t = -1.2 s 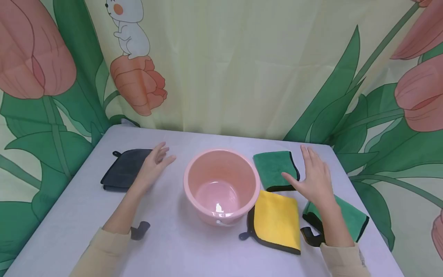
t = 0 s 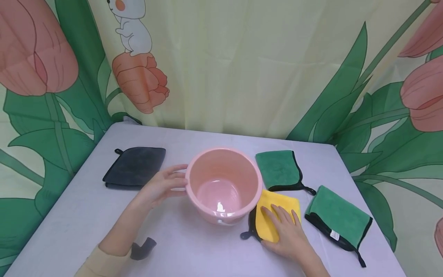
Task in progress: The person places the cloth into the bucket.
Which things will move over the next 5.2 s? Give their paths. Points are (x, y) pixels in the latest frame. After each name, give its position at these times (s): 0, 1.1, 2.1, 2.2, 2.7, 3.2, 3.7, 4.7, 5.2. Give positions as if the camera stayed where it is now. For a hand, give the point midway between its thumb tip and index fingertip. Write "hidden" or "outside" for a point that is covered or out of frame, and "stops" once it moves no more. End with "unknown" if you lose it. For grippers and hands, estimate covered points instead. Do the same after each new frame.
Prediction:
yellow cloth with black trim: (276, 215) (279, 209) (288, 165) (284, 162) (250, 158) (232, 163) (228, 167) (223, 173) (222, 175)
right hand: (264, 226) (269, 220) (287, 178) (282, 176) (249, 172) (230, 178) (219, 183) (211, 192) (211, 197)

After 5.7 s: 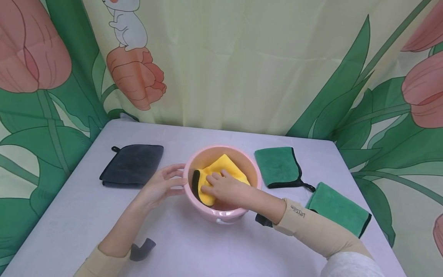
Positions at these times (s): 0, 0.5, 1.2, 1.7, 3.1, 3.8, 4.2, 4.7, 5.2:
yellow cloth with black trim: (221, 175) (221, 182) (218, 185) stops
green cloth with black trim: (278, 166) (278, 166) (278, 166) (278, 166) (276, 161) (275, 157) (275, 149) (265, 138) hidden
right hand: (211, 199) (211, 198) (242, 147) (272, 148) (273, 164) (276, 159) (278, 152) (277, 144) (263, 146)

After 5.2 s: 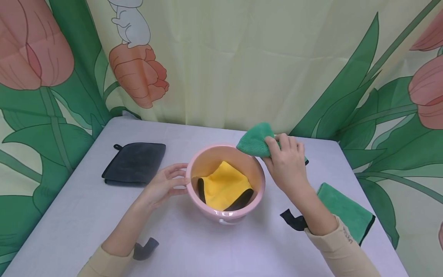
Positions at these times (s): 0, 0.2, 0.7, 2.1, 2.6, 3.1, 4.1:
green cloth with black trim: (264, 142) (256, 145) (234, 158) (223, 170) (223, 173) (222, 176) (223, 183)
right hand: (268, 146) (259, 149) (237, 163) (217, 181) (216, 184) (215, 191) (258, 163)

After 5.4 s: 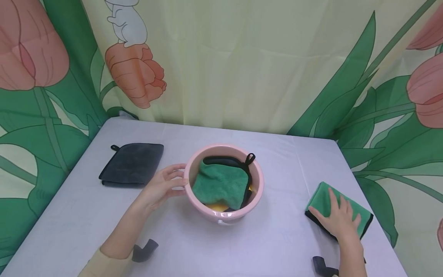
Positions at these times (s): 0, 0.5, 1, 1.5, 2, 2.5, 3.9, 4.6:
green cloth with black trim and white tag: (339, 212) (340, 212) (342, 212) (340, 212) (333, 202) (320, 181) (255, 154) (230, 164)
right hand: (325, 198) (321, 204) (325, 207) (326, 208) (327, 201) (320, 186) (251, 161) (219, 179)

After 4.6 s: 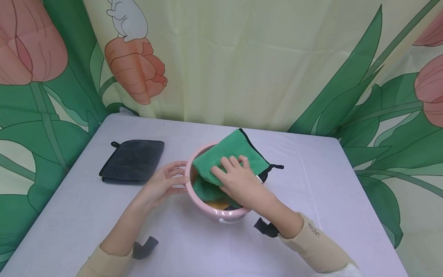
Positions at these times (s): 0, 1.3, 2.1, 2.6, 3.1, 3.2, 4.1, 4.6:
green cloth with black trim and white tag: (232, 162) (226, 174) (225, 178) stops
left hand: (191, 171) (191, 172) (191, 173) (191, 173) (191, 172) (191, 172) (187, 170) (160, 157)
right hand: (220, 178) (210, 199) (218, 178) (280, 148) (273, 171) (270, 174) (264, 178) (264, 178)

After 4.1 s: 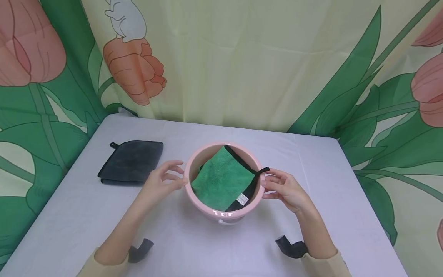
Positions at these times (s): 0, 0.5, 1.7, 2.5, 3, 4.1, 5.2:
dark gray cloth: (132, 162) (132, 162) (132, 161) (131, 159) (131, 157) (138, 148) (182, 133)
left hand: (187, 171) (159, 158) (147, 172) (145, 168) (147, 166) (157, 150) (204, 136)

